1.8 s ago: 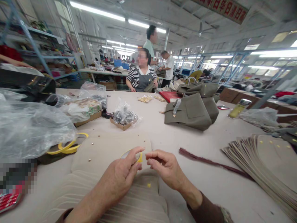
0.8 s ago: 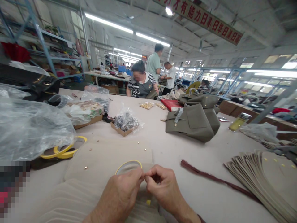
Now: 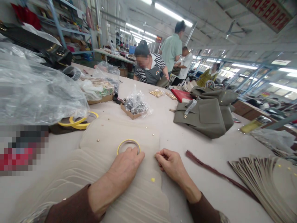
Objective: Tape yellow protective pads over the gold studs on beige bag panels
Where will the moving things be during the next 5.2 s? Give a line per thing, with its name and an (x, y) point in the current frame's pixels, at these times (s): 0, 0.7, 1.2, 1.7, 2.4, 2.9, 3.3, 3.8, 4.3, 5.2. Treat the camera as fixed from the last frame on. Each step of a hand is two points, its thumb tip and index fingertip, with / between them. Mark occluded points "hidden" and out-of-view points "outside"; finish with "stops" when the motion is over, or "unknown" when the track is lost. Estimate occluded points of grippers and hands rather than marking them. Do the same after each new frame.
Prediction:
yellow tape roll: (129, 149) (128, 150) (127, 139) (134, 146) (137, 152) (134, 149) (132, 148) (132, 148) (134, 145) (138, 151)
left hand: (134, 160)/(139, 163) (134, 159)/(139, 163) (133, 144)/(138, 145) (139, 153)/(145, 151) (144, 159)/(145, 163) (142, 155)/(144, 159) (140, 157)/(142, 161) (138, 157)/(141, 161) (140, 153)/(143, 156) (145, 155)/(145, 160)
right hand: (158, 156)/(157, 160) (158, 157)/(156, 159) (160, 152)/(155, 148) (159, 152)/(155, 150) (154, 161)/(150, 162) (157, 153)/(157, 156) (154, 157)/(153, 162) (156, 157)/(155, 160) (153, 165)/(150, 170) (154, 158)/(149, 159)

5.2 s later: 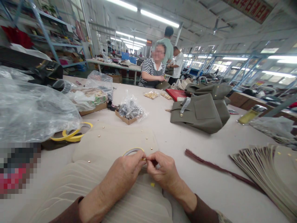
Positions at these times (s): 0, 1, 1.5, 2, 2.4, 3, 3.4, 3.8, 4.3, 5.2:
yellow tape roll: (135, 157) (128, 153) (134, 156) (125, 156) (118, 151) (120, 150) (130, 154) (131, 155) (130, 149) (125, 152)
left hand: (142, 160)/(142, 166) (138, 161)/(140, 164) (139, 170)/(141, 168) (139, 165)/(138, 165) (131, 156)/(132, 162) (129, 154)/(132, 158) (136, 158)/(142, 148) (137, 158)/(141, 157) (137, 156)/(138, 161) (133, 159)/(137, 161)
right hand: (151, 162)/(146, 164) (152, 149)/(152, 150) (146, 149)/(147, 157) unknown

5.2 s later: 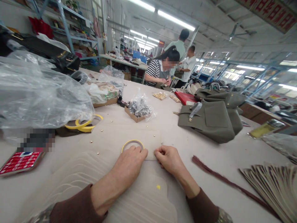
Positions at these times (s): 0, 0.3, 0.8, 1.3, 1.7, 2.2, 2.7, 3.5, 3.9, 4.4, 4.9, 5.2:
yellow tape roll: (133, 149) (132, 150) (137, 147) (143, 150) (142, 150) (142, 147) (130, 145) (130, 146) (128, 148) (137, 142) (136, 142) (132, 141)
left hand: (140, 157)/(143, 160) (142, 156)/(143, 160) (144, 154)/(147, 157) (148, 156)/(154, 148) (149, 155)/(150, 158) (150, 151)/(150, 157) (137, 154)/(140, 156) (137, 154)/(140, 158) (136, 154)/(138, 157) (141, 148)/(144, 150) (141, 150)/(144, 153) (141, 149)/(142, 153)
right hand: (157, 153)/(156, 158) (160, 149)/(159, 148) (156, 156)/(154, 160) (157, 155)/(153, 151) (158, 156)/(153, 159) (154, 151)/(153, 154) (160, 146)/(160, 150) (159, 154)/(159, 151) (158, 155)/(157, 159) (160, 150)/(158, 153) (155, 132)/(160, 126) (159, 141)/(162, 134)

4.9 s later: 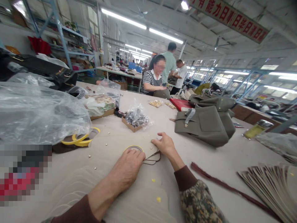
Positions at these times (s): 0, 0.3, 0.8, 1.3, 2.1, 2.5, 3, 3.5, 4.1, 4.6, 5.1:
yellow tape roll: (134, 153) (130, 153) (129, 153) (125, 157) (142, 163) (142, 164) (143, 165) (136, 163) (135, 162) (134, 163) (143, 163)
yellow tape piece: hidden hidden hidden hidden hidden hidden hidden (158, 168) hidden hidden (159, 181)
left hand: (139, 161)/(142, 164) (139, 161)/(141, 165) (136, 163)/(139, 168) (132, 164)/(135, 169) (146, 169)/(151, 157) (148, 171)/(152, 161) (150, 168)/(148, 174) (145, 172)/(146, 175) (144, 172)/(145, 175) (144, 170)/(144, 175) (148, 169)/(153, 161)
right hand: (153, 141)/(158, 135) (157, 150)/(160, 142) (153, 151)/(156, 143) (162, 172)/(160, 159) (156, 169)/(150, 164) (155, 171)/(151, 173) (158, 170)/(155, 173) (159, 167)/(160, 171) (159, 167)/(159, 165) (158, 167)/(156, 170) (159, 167)/(155, 168)

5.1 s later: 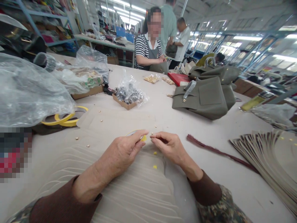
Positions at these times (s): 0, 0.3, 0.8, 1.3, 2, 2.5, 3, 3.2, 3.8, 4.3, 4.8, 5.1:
yellow tape roll: (137, 138) (138, 141) (138, 138) (130, 137) (130, 137) (131, 134) (135, 135) (136, 136) (137, 138) (133, 132) (131, 134) (131, 134)
yellow tape piece: hidden hidden hidden (152, 133) (154, 129) (156, 126) hidden hidden hidden hidden hidden hidden
left hand: (142, 143)/(147, 135) (144, 144)/(148, 134) (144, 140)/(144, 147) (140, 145)/(141, 148) (141, 145)/(141, 148) (139, 141)/(140, 144) (142, 143)/(146, 141) (142, 141)/(147, 132) (143, 139)/(144, 141) (142, 138)/(142, 141) (140, 141)/(141, 144) (139, 142)/(141, 143)
right hand: (154, 141)/(150, 141) (150, 144)/(145, 143) (151, 140)/(149, 143) (152, 133)/(154, 137) (152, 134)/(151, 137) (160, 129)/(156, 126) (158, 131)/(154, 129) (151, 140)/(145, 137) (151, 140)/(147, 142) (156, 133)/(156, 135) (157, 144)/(158, 146) (157, 146)/(156, 150)

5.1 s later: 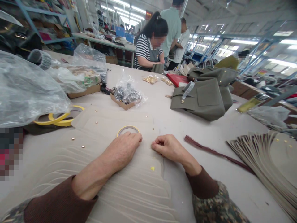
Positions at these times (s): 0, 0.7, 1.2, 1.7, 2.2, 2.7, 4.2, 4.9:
yellow tape roll: (128, 134) (129, 136) (137, 138) (138, 139) (138, 135) (127, 134) (126, 130) (129, 129)
yellow tape piece: hidden hidden hidden hidden hidden (153, 133) (145, 144) hidden
left hand: (137, 143)/(138, 144) (138, 142)/(139, 145) (144, 143)/(149, 136) (144, 142)/(147, 138) (143, 140)/(143, 145) (135, 142)/(137, 146) (132, 134)/(135, 135) (132, 138)/(136, 141)
right hand: (155, 147)/(153, 151) (154, 146)/(152, 149) (154, 141)/(151, 142) (151, 143)/(147, 145) (153, 135)/(153, 138) (154, 134)/(154, 137) (149, 139)/(146, 139) (147, 148)/(143, 149)

